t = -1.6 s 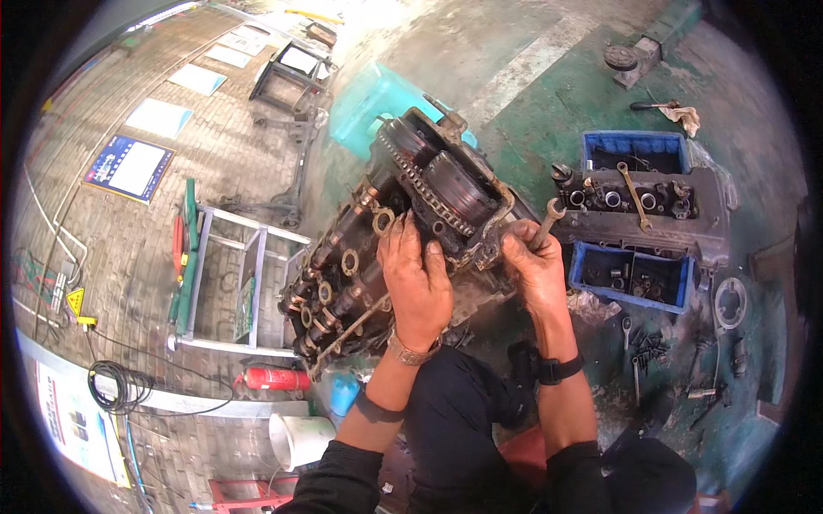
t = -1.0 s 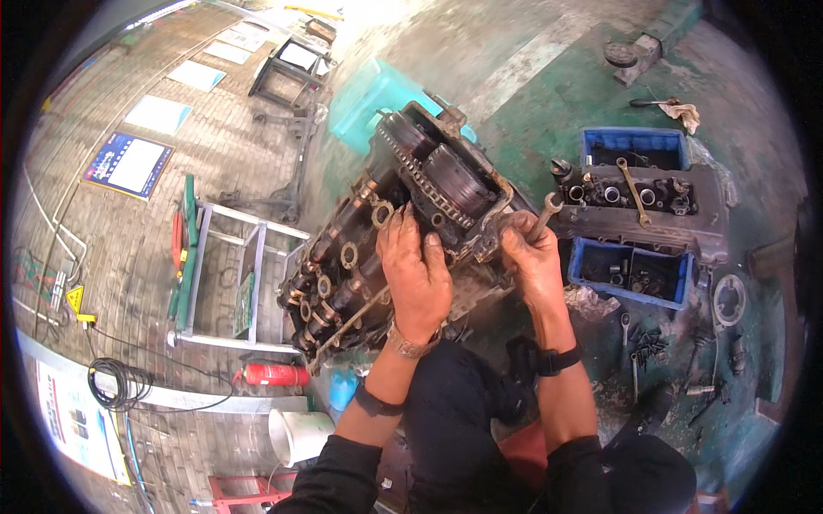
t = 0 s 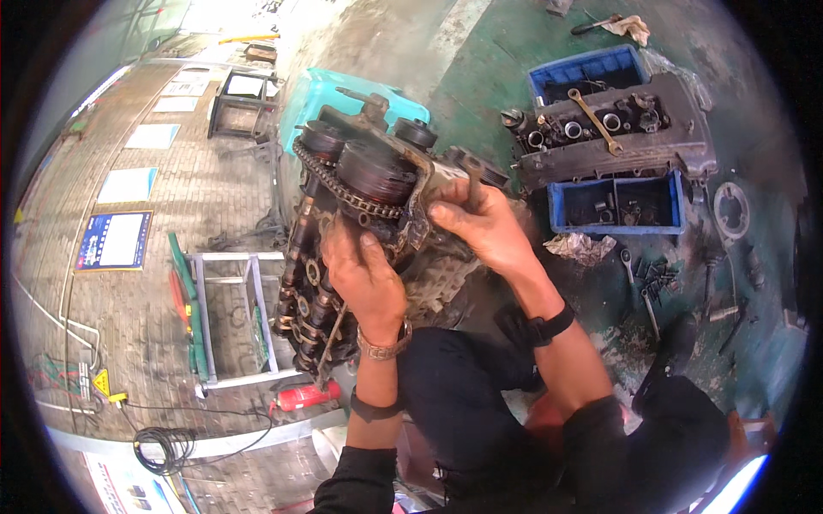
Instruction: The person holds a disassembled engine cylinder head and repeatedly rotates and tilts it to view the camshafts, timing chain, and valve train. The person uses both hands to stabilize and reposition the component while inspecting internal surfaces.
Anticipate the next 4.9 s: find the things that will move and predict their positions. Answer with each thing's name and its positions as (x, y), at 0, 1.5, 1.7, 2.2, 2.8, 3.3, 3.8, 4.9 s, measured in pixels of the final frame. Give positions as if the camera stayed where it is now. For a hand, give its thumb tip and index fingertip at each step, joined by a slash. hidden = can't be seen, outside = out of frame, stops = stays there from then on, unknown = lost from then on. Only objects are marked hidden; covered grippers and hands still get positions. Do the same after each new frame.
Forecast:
engine assembly with camshafts and timing chain: (379, 238) (372, 235) (352, 244) (344, 247) (347, 250) (347, 250) (345, 251) (354, 243)
small steel combination wrench: (473, 194) (469, 195) (478, 191) (502, 181) (501, 177) (502, 176) (504, 176) (485, 188)
left hand: (367, 230)/(347, 206) (360, 234)/(338, 213) (374, 234)/(350, 213) (384, 230)/(352, 204) (385, 226)/(353, 201) (385, 225)/(354, 199) (385, 227)/(353, 201) (373, 234)/(348, 209)
right hand: (430, 210)/(432, 209) (427, 207)/(429, 210) (445, 205)/(442, 203) (459, 196)/(456, 190) (464, 189)/(459, 182) (465, 185)/(460, 178) (461, 185)/(458, 178) (440, 197)/(444, 199)

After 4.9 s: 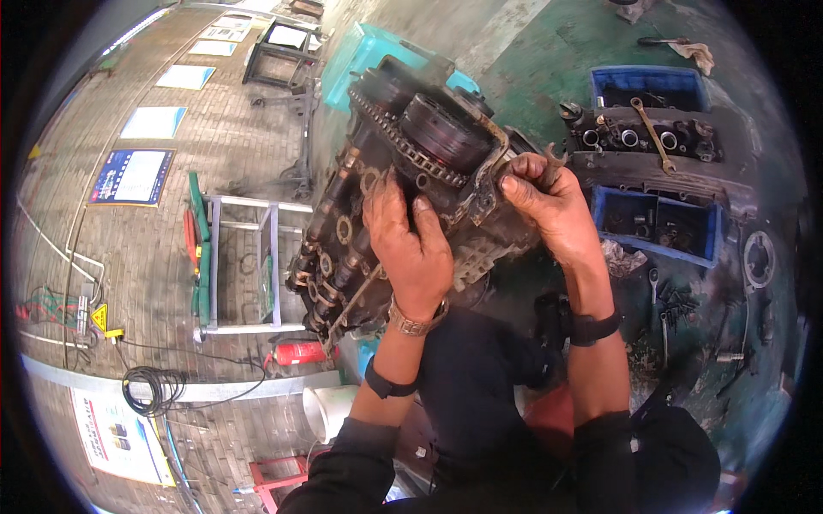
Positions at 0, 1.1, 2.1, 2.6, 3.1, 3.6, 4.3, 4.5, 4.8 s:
engine assembly with camshafts and timing chain: (399, 206) (410, 198) (417, 199) (427, 190) (439, 198) (451, 201) stops
small steel combination wrench: (549, 176) (559, 174) (581, 170) (579, 166) (638, 182) (603, 247) (613, 328) stops
right hand: (502, 175)/(503, 178) (492, 180)/(488, 167) (495, 175)/(504, 187) (484, 185)/(492, 193) (554, 175)/(555, 182) (569, 232)/(566, 240) (623, 299)/(624, 303) stops

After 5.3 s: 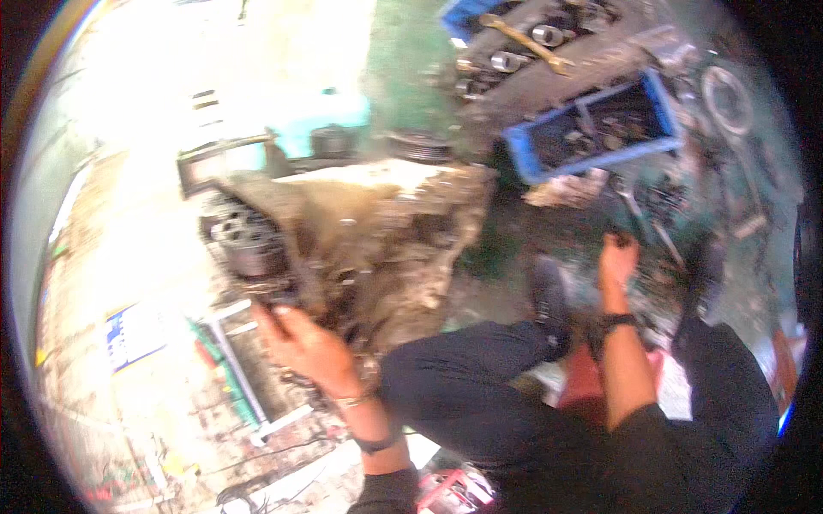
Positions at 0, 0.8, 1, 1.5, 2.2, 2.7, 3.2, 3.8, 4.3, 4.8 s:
engine assembly with camshafts and timing chain: (341, 257) (333, 263) (348, 253) (350, 249) (330, 256) (326, 257) (329, 261) (329, 261) (329, 257) (325, 262)
small dark metal chain tensioner: hidden hidden (617, 253) (616, 251) (607, 228) (377, 275) (336, 295) (337, 295) stops
left hand: (278, 308)/(256, 300) (273, 325)/(246, 315) (267, 315)/(243, 306) (262, 311)/(236, 300) (280, 319)/(254, 305) (259, 358)/(239, 336) (302, 416)/(314, 403) (305, 407)/(331, 396) (304, 404)/(339, 403) (305, 408)/(332, 396)
right hand: (607, 235)/(619, 234) (611, 248)/(626, 250) (608, 252)/(624, 248) (605, 247)/(619, 243) (592, 221)/(602, 213) (389, 292)/(389, 255) (326, 317)/(343, 284) (327, 313)/(360, 294) (325, 316)/(365, 299) (335, 314)/(350, 277)

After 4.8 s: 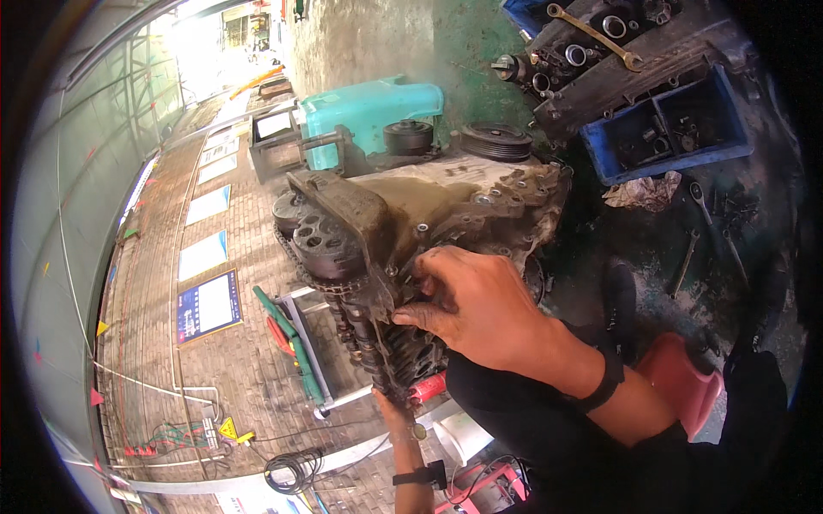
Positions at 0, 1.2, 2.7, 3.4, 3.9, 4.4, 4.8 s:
engine assembly with camshafts and timing chain: (401, 254) (400, 261) (423, 230) (421, 220) (423, 223) (421, 239) (395, 267)
small dark metal chain tensioner: (411, 290) hidden (415, 312) hidden hidden hidden hidden
left hand: (370, 390)/(398, 381) (360, 391)/(376, 370) unknown
right hand: (406, 314)/(423, 279) (482, 262)/(477, 232) (430, 348)/(418, 321) (418, 317)/(403, 277) (421, 310)/(402, 277) (418, 306)/(407, 283) (418, 283)/(408, 266)

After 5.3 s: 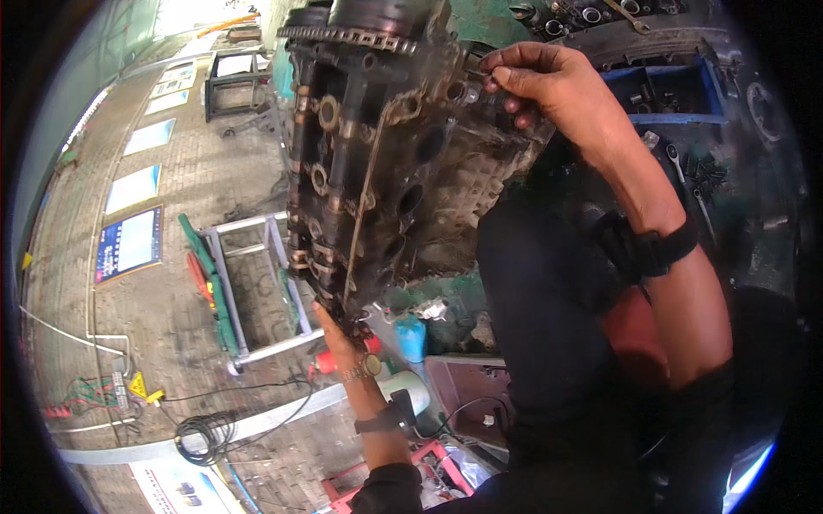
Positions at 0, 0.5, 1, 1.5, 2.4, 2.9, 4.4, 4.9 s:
engine assembly with camshafts and timing chain: (386, 154) (400, 157) (391, 157) (379, 163) (355, 195) (360, 188) (371, 168) (372, 163)
small dark metal chain tensioner: (465, 93) (469, 77) (460, 80) (456, 64) (472, 30) (475, 27) (472, 51) (472, 46)
left hand: (308, 305)/(339, 296) (319, 303)/(352, 299) (317, 301)/(349, 295) (317, 305)/(352, 296) (329, 313)/(350, 303) (352, 301)/(327, 279) (340, 303)/(332, 289) (352, 295)/(342, 284)
right hand: (493, 73)/(482, 71) (481, 80)/(481, 70) (459, 93)/(478, 76) (439, 36)/(478, 86) (478, 19)/(511, 70) (479, 25)/(510, 68) (464, 46)/(501, 83) (471, 29)/(489, 86)

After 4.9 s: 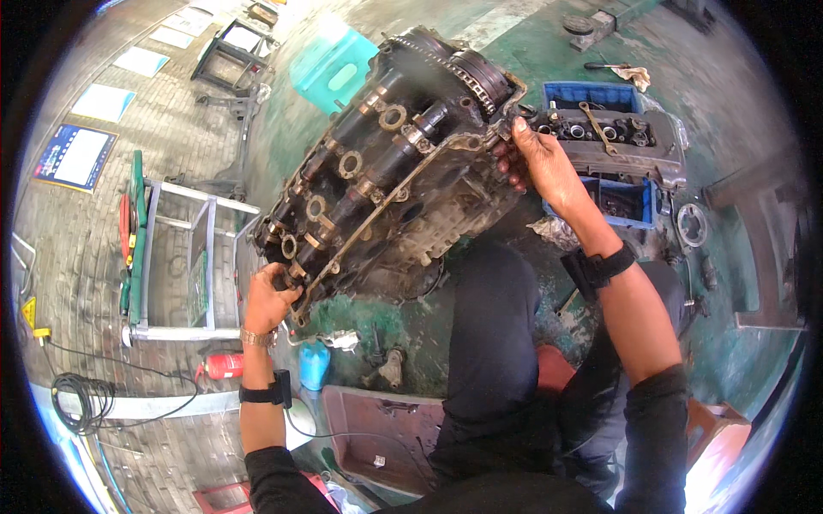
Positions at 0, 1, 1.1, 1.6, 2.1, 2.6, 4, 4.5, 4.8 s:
engine assembly with camshafts and timing chain: (388, 173) (393, 177) (393, 178) (408, 177) (393, 174) (381, 166) (393, 166) (372, 184) (396, 161)
small dark metal chain tensioner: (509, 125) (496, 139) (496, 139) (497, 139) hidden hidden hidden hidden hidden
left hand: (300, 290)/(292, 277) (286, 291)/(282, 277) (290, 289)/(284, 277) (285, 288)/(275, 274) (275, 298)/(268, 284) (271, 308)/(263, 290) (275, 312)/(265, 296) (288, 307)/(278, 289) (301, 301)/(291, 282)
right hand: (519, 115)/(503, 155) (534, 110)/(513, 139) (528, 114)/(510, 141) (500, 139)/(496, 150) (484, 155)/(474, 161) (475, 156)/(462, 167) (490, 156)/(480, 158) (501, 161)/(495, 159) (537, 130)/(533, 131)

